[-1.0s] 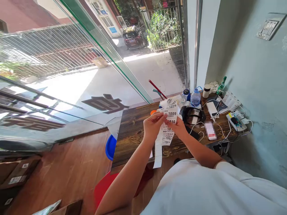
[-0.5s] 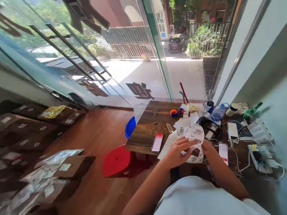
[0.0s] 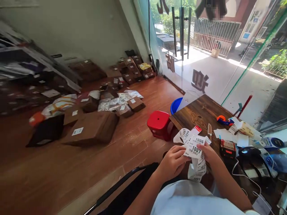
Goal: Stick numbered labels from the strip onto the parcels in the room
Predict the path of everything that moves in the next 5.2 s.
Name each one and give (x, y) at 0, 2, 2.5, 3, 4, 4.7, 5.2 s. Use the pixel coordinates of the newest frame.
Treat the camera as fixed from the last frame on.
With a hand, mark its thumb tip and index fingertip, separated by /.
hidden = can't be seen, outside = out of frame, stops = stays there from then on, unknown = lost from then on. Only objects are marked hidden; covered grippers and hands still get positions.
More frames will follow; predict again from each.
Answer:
long strip of numbered labels: (195, 152) hidden outside outside outside hidden hidden

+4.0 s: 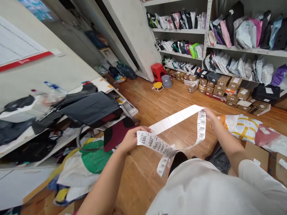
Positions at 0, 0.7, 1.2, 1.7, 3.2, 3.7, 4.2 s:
long strip of numbered labels: (173, 121) (157, 69) (168, 60) (175, 59) (171, 72) (159, 59) (169, 52)
left hand: (150, 136)/(146, 135) (129, 60)/(130, 59) (150, 59)/(150, 56) (150, 60)/(153, 60) unknown
right hand: (198, 111)/(197, 110) (186, 77)/(185, 79) (201, 62)/(201, 64) (203, 52)/(204, 54) (200, 58)/(205, 65) (167, 45)/(166, 51) (171, 37)/(173, 39)

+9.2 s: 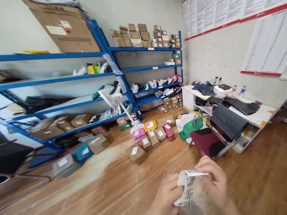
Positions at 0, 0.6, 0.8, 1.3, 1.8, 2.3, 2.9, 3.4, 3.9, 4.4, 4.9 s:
long strip of numbered labels: (190, 190) (174, 132) (196, 140) outside hidden hidden hidden hidden hidden hidden hidden
white label numbered 1010: hidden (183, 130) (199, 142) hidden hidden hidden hidden hidden hidden hidden hidden
right hand: (198, 178)/(195, 173) (183, 128)/(183, 128) (201, 148)/(197, 143) unknown

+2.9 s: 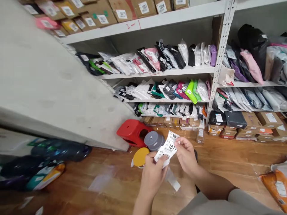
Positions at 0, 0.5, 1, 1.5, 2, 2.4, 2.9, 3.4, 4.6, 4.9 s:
long strip of numbered labels: (167, 152) (174, 103) (187, 105) (187, 119) (184, 121) stops
white label numbered 1010: (174, 137) (177, 100) hidden hidden hidden hidden hidden hidden hidden hidden
left hand: (164, 160)/(166, 157) (174, 102)/(173, 102) (189, 103)/(190, 107) (188, 117)/(188, 119) (186, 118)/(185, 119) (185, 115)/(184, 116) stops
right hand: (174, 143)/(176, 141) (177, 99)/(177, 99) (190, 105)/(189, 102) (189, 116)/(189, 116) (188, 116)/(189, 113) (189, 116)/(189, 112) (189, 115)/(190, 112) (188, 115)/(190, 113) (189, 111)/(188, 112) (188, 111)/(187, 112)

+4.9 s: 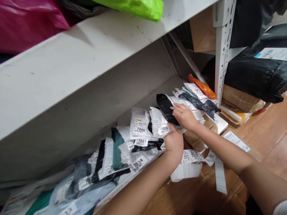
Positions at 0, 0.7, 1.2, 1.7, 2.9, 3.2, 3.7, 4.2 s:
long strip of numbered labels: (191, 158) (188, 158) (187, 159) (185, 160) (184, 168) (182, 164) (183, 162) (185, 161)
white label numbered 1010: hidden hidden hidden hidden (179, 141) (182, 127) (178, 130) (178, 131)
left hand: (174, 132)/(175, 132) (169, 134)/(172, 130) (167, 137)/(171, 134) (167, 137)/(170, 132) (170, 141)/(172, 138) (175, 124)/(174, 126) (172, 127)/(170, 130) (171, 129)/(169, 133)
right hand: (174, 113)/(172, 116) (170, 121)/(166, 117) (169, 121)/(166, 118) (168, 122)/(165, 117) (175, 127)/(172, 112) (184, 129)/(182, 113) (187, 121)/(183, 112) (185, 120)/(182, 110)

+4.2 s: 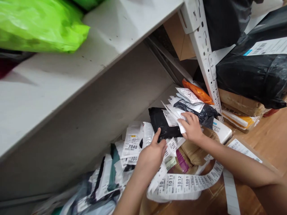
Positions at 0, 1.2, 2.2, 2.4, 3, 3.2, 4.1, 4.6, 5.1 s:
long strip of numbered labels: (179, 183) (177, 185) (169, 197) (170, 197) (178, 192) (185, 186) (198, 177) (206, 181) (205, 180)
white label numbered 1010: (172, 145) (172, 138) (172, 134) (170, 133) (164, 130) (164, 130) (164, 130) hidden hidden
small black plastic parcel: (162, 123) (159, 123) (159, 123) (159, 123) (159, 123) (159, 123) (159, 120) (159, 114) (158, 115)
left hand: (163, 145)/(163, 148) (164, 143)/(165, 149) (157, 160)/(161, 160) (159, 160)/(163, 160) (171, 163)/(172, 165) (179, 159)/(178, 151) (175, 144)/(178, 137) (176, 126)/(176, 128) (177, 139)/(185, 124)
right hand: (181, 131)/(177, 121) (179, 142)/(172, 128) (171, 131)/(173, 132) (169, 124)/(166, 123) (177, 160)/(177, 154) (182, 153)/(184, 147) (189, 146)/(190, 132) (185, 161)/(183, 150) (188, 159)/(185, 154)

